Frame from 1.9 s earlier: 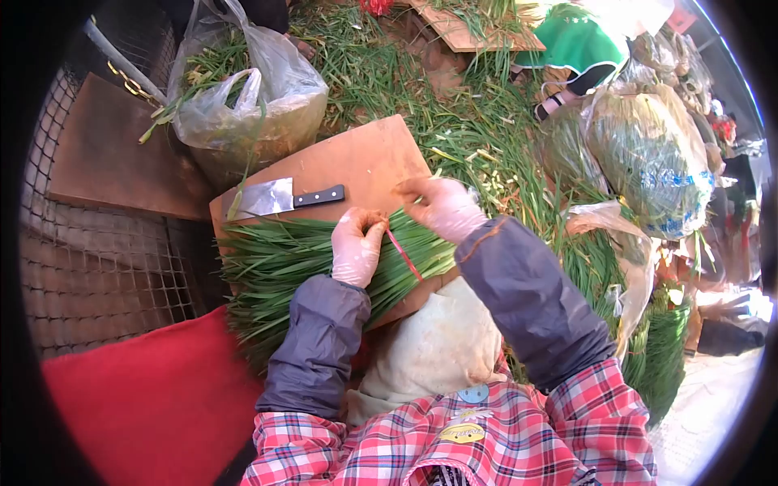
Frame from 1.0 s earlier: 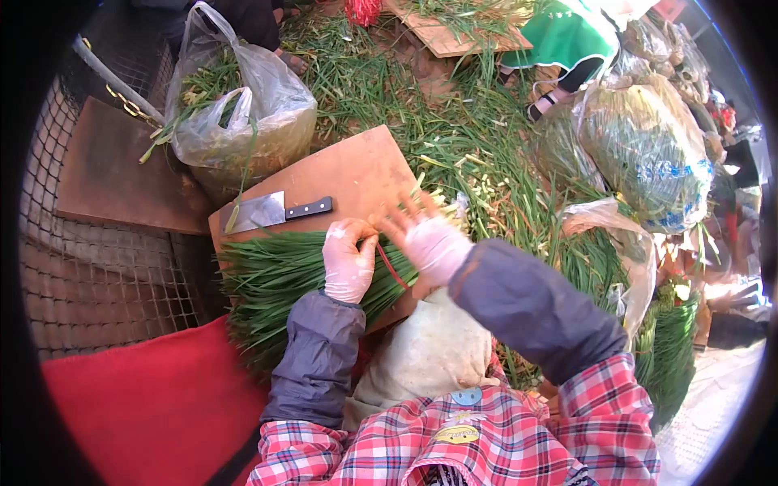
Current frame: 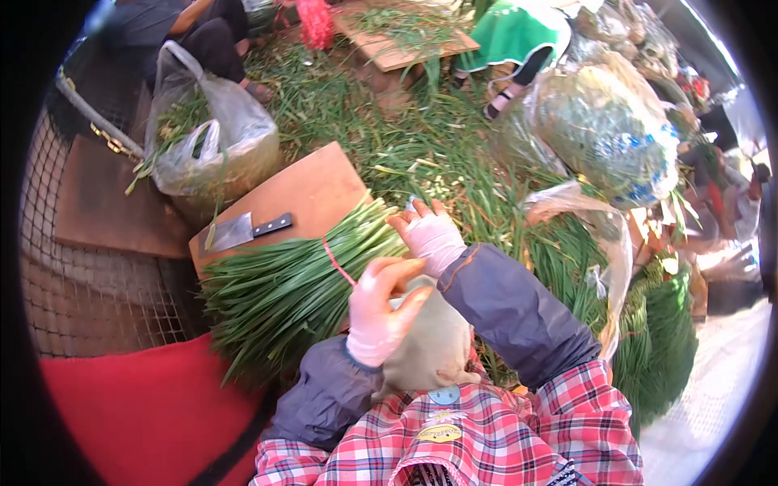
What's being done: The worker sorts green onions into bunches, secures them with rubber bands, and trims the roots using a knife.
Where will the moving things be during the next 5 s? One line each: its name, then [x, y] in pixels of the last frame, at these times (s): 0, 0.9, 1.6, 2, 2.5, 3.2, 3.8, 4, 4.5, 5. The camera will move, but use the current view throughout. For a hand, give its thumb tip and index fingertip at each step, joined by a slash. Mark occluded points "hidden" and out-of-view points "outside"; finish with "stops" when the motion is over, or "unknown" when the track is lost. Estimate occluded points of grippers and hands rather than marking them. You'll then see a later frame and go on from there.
bunch of green onions: [304, 279] [304, 279] [293, 277] [290, 274] [293, 272] [282, 284] [237, 176] [299, 148] [223, 209] [385, 195]
red tie band: [337, 262] [337, 262] [337, 262] [337, 262] [337, 262] [345, 281] [334, 288] [328, 292] [312, 294] [295, 296]
left hand: [427, 292]/[419, 266] [399, 330]/[405, 318] [342, 323]/[329, 272] [338, 312]/[321, 256] [329, 303]/[320, 259] [313, 301]/[329, 277] [319, 287]/[291, 247] [292, 282]/[287, 251] [300, 262]/[297, 243] [292, 242]/[282, 224]
right hand: [406, 241]/[393, 220] [414, 226]/[409, 189] [371, 266]/[378, 269] [408, 238]/[411, 243] [431, 240]/[436, 244] [313, 277]/[340, 243] [316, 297]/[321, 227] [331, 299]/[334, 242] [309, 289]/[313, 238] [303, 307]/[312, 308]

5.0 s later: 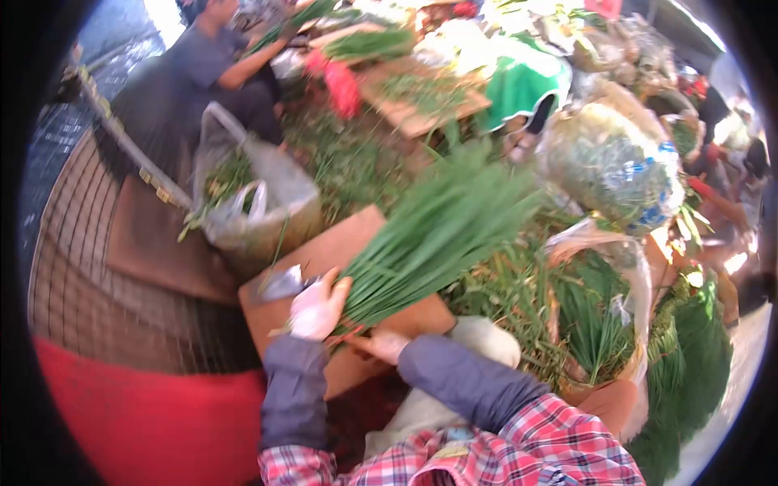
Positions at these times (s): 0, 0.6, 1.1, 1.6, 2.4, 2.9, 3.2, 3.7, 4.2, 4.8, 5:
bunch of green onions: [419, 249] [393, 286] [399, 277] [408, 275] [406, 279] [409, 280] [410, 269] [391, 298] [274, 291] [305, 353] [321, 355]
red tie band: [344, 334] [345, 310] [349, 316] [360, 309] [362, 314] [363, 312] [364, 311] [365, 309] [292, 296] [332, 364] [349, 372]
left hand: [344, 287]/[334, 274] [308, 297]/[316, 285] [333, 309]/[352, 297] [340, 297]/[354, 288] [365, 352]/[347, 296] [358, 321]/[347, 299] [368, 331]/[348, 302] [312, 392]/[281, 367] [294, 330]/[282, 285] [321, 385]/[307, 331] [337, 390]/[324, 342]
right hand: [351, 344]/[357, 347] [364, 343]/[361, 327] [359, 333]/[378, 318] [377, 316]/[380, 315] [368, 331]/[366, 333] [356, 337]/[353, 336] [332, 284]/[328, 278] [412, 309]/[388, 276] [332, 349]/[331, 282] [307, 290]/[310, 287] [322, 294]/[326, 288]

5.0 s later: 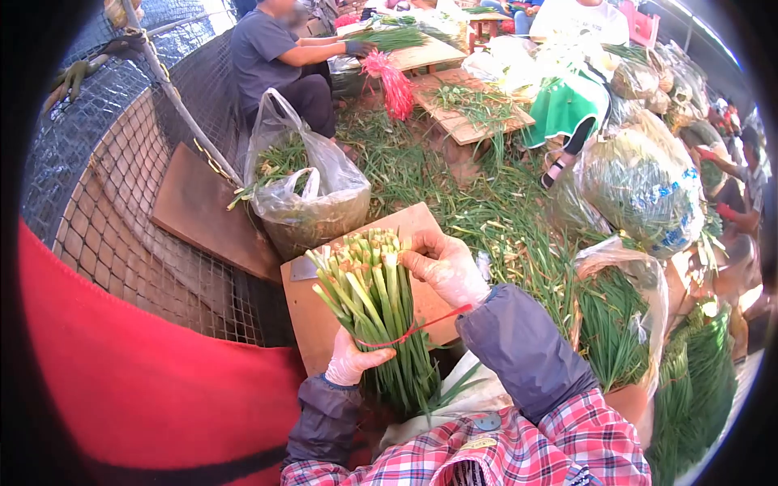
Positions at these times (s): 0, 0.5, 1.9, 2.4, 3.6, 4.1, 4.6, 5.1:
bunch of green onions: [383, 316] [276, 321] [383, 273] [367, 279] [394, 272] [369, 286] [410, 305] [523, 342]
cleaver with black handle: [304, 269] [304, 269] [466, 252] [458, 261] [487, 238] [438, 225] [359, 274] [359, 274]
red tie band: [404, 337] [274, 332] [432, 295] [430, 296] [406, 284] [371, 293] [419, 305] [521, 349]
left hand: [391, 352]/[381, 309] [270, 360]/[260, 326] [430, 288]/[413, 236] [427, 282]/[415, 256] [401, 306]/[388, 248] [360, 325]/[370, 302] [415, 334]/[396, 309] [509, 373]/[504, 322]
right hand: [398, 255]/[401, 252] [521, 238]/[520, 223] [481, 299]/[483, 281] [472, 304]/[475, 293] [483, 271]/[489, 269] [439, 246]/[440, 236] [442, 238]/[442, 234] [609, 297]/[612, 292]

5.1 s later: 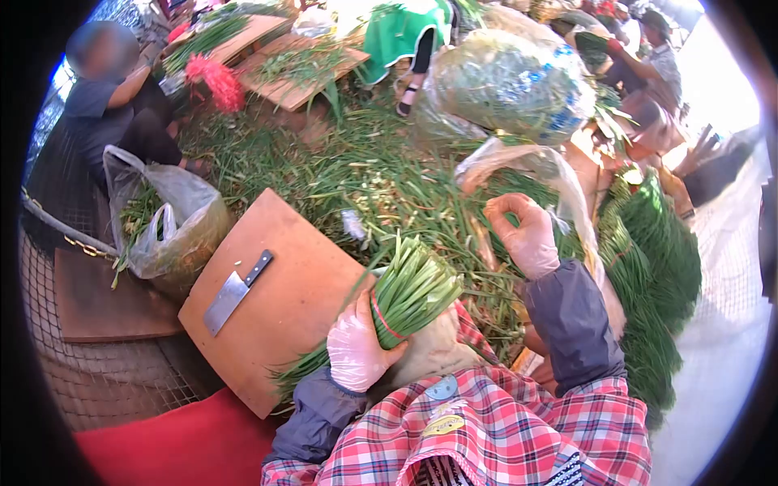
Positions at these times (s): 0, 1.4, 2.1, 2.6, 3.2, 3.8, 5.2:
bunch of green onions: [391, 310] [673, 314] [565, 387] [559, 386] stops
red tie band: [385, 323] [646, 366] [551, 380] [543, 380] [559, 379] stops
left hand: [403, 342]/[366, 291] [651, 322]/[671, 324] [510, 306]/[525, 282] [505, 302]/[519, 279] [488, 315]/[492, 294] [477, 313]/[483, 294] [436, 289]/[430, 270]
right hand: [484, 217]/[487, 208] [667, 356]/[662, 328] [558, 377]/[555, 400] [550, 384]/[545, 396] [488, 382]/[486, 380] [472, 412]/[470, 407] [486, 372]/[491, 369]

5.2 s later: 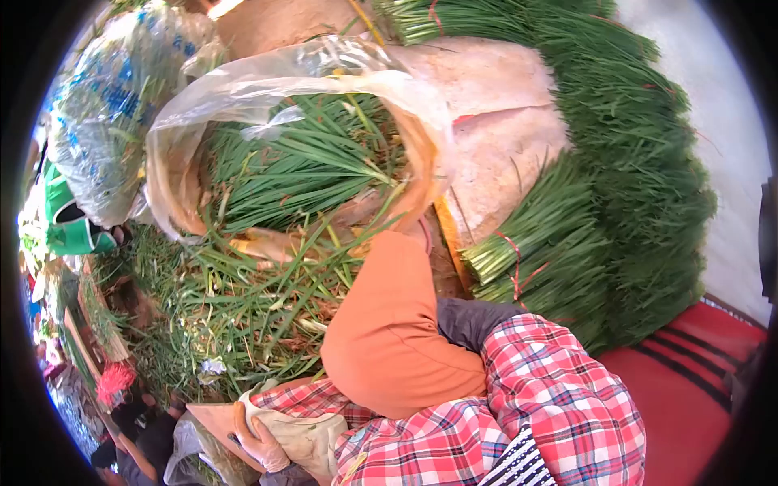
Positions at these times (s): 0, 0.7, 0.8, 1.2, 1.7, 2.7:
left hand: [254, 421]/[239, 407] [350, 447]/[353, 445] [359, 443]/[360, 440] [331, 421]/[332, 418] [336, 418]/[339, 417] outside
right hand: [435, 299]/[440, 283] [477, 159]/[474, 148] [417, 141]/[410, 126] [300, 335]/[285, 323] [287, 356]/[287, 339] [308, 334]/[302, 320]

